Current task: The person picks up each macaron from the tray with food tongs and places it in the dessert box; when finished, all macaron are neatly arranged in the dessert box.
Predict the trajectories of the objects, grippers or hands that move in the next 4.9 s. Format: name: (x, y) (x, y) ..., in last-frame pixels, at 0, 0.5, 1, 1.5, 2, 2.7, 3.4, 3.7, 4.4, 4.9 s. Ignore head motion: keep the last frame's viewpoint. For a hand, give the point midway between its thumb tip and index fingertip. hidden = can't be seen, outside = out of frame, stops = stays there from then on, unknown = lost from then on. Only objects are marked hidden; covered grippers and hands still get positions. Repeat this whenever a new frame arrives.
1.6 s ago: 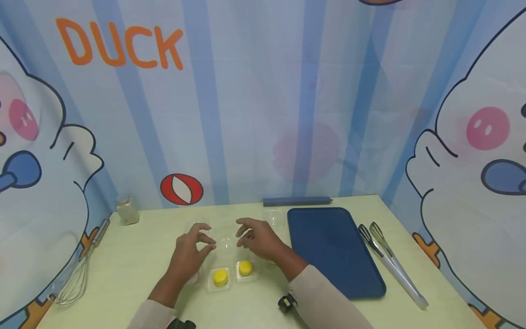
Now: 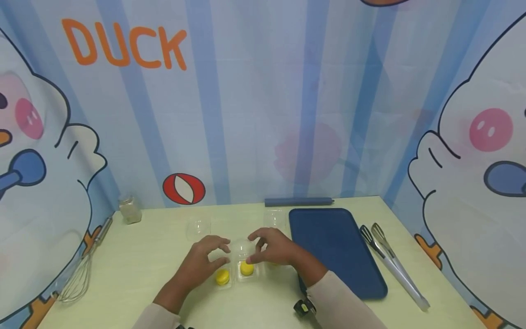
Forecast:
clear plastic dome lid: (241, 250) (244, 256) (247, 262) (247, 264) stops
left hand: (232, 249) (240, 249) (244, 255) (244, 257) (243, 258) (243, 261) (245, 258) (245, 259) (241, 252) (239, 246)
right hand: (248, 244) (251, 247) (254, 254) (254, 256) (254, 258) (255, 259) (256, 256) (256, 255) (258, 241) (268, 230)

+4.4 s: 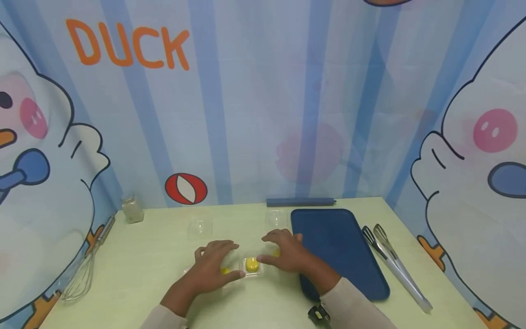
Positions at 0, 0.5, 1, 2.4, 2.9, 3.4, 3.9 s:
clear plastic dome lid: (277, 219) (277, 219) (277, 219) (277, 219) (275, 219) (271, 219) (261, 219)
left hand: (243, 252) (240, 246) (244, 238) (267, 221) (270, 220) (265, 215) (254, 214)
right hand: (260, 241) (269, 230) (274, 223) (279, 214) (277, 216) (274, 215) (268, 218)

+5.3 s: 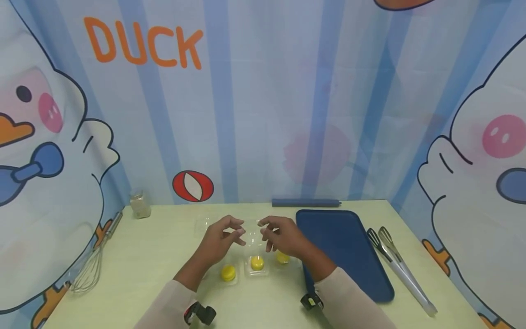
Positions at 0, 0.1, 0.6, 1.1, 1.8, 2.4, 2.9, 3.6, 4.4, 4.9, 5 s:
clear plastic dome lid: (253, 235) (252, 235) (250, 237) (246, 239) (236, 250) (229, 261) (228, 266) stops
left hand: (245, 224) (245, 226) (243, 228) (243, 230) (235, 241) (228, 252) (225, 257) stops
right hand: (259, 224) (258, 224) (255, 226) (253, 227) (244, 240) (237, 250) (236, 254) unknown

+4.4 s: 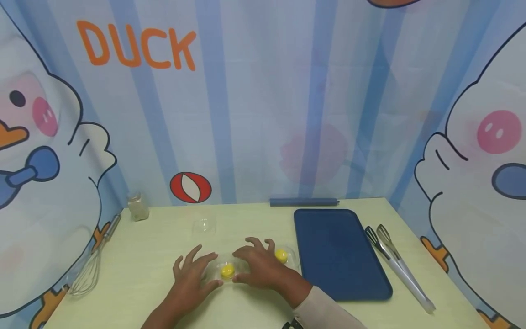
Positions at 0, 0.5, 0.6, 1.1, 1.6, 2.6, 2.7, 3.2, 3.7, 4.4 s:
left hand: (223, 262) (224, 260) (224, 261) (223, 262) (223, 259) (223, 261) (223, 261) (222, 258) (222, 257) (215, 247)

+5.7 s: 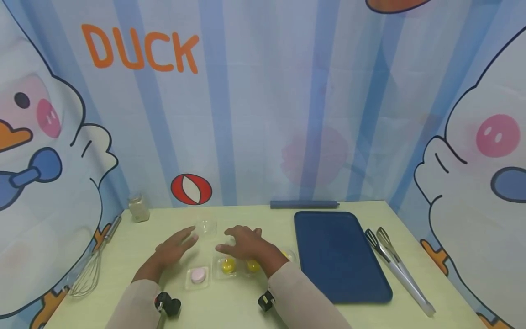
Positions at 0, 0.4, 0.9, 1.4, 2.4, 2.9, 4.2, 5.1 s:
clear plastic dome lid: (205, 228) (205, 228) (205, 228) (206, 232) (208, 230) (208, 236) (201, 247) (196, 266)
left hand: (201, 226) (204, 225) (203, 228) (200, 226) (203, 223) (201, 225) (201, 240) (197, 256)
right hand: (225, 234) (219, 230) (213, 231) (216, 228) (223, 221) (220, 225) (210, 239) (204, 257)

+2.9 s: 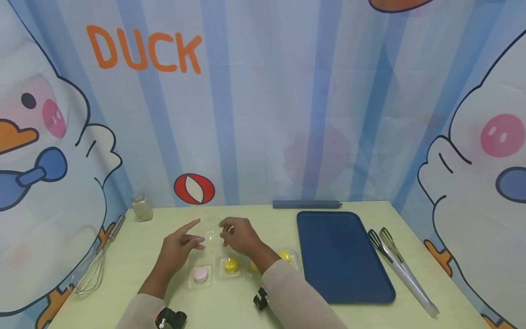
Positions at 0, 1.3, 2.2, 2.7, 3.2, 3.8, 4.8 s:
clear plastic dome lid: (211, 236) (205, 247) (199, 265) (200, 267) (199, 269) stops
left hand: (204, 224) (203, 239) (200, 255) (199, 258) (197, 259) (198, 261) (199, 263)
right hand: (223, 225) (212, 238) (207, 256) (208, 259) (208, 261) stops

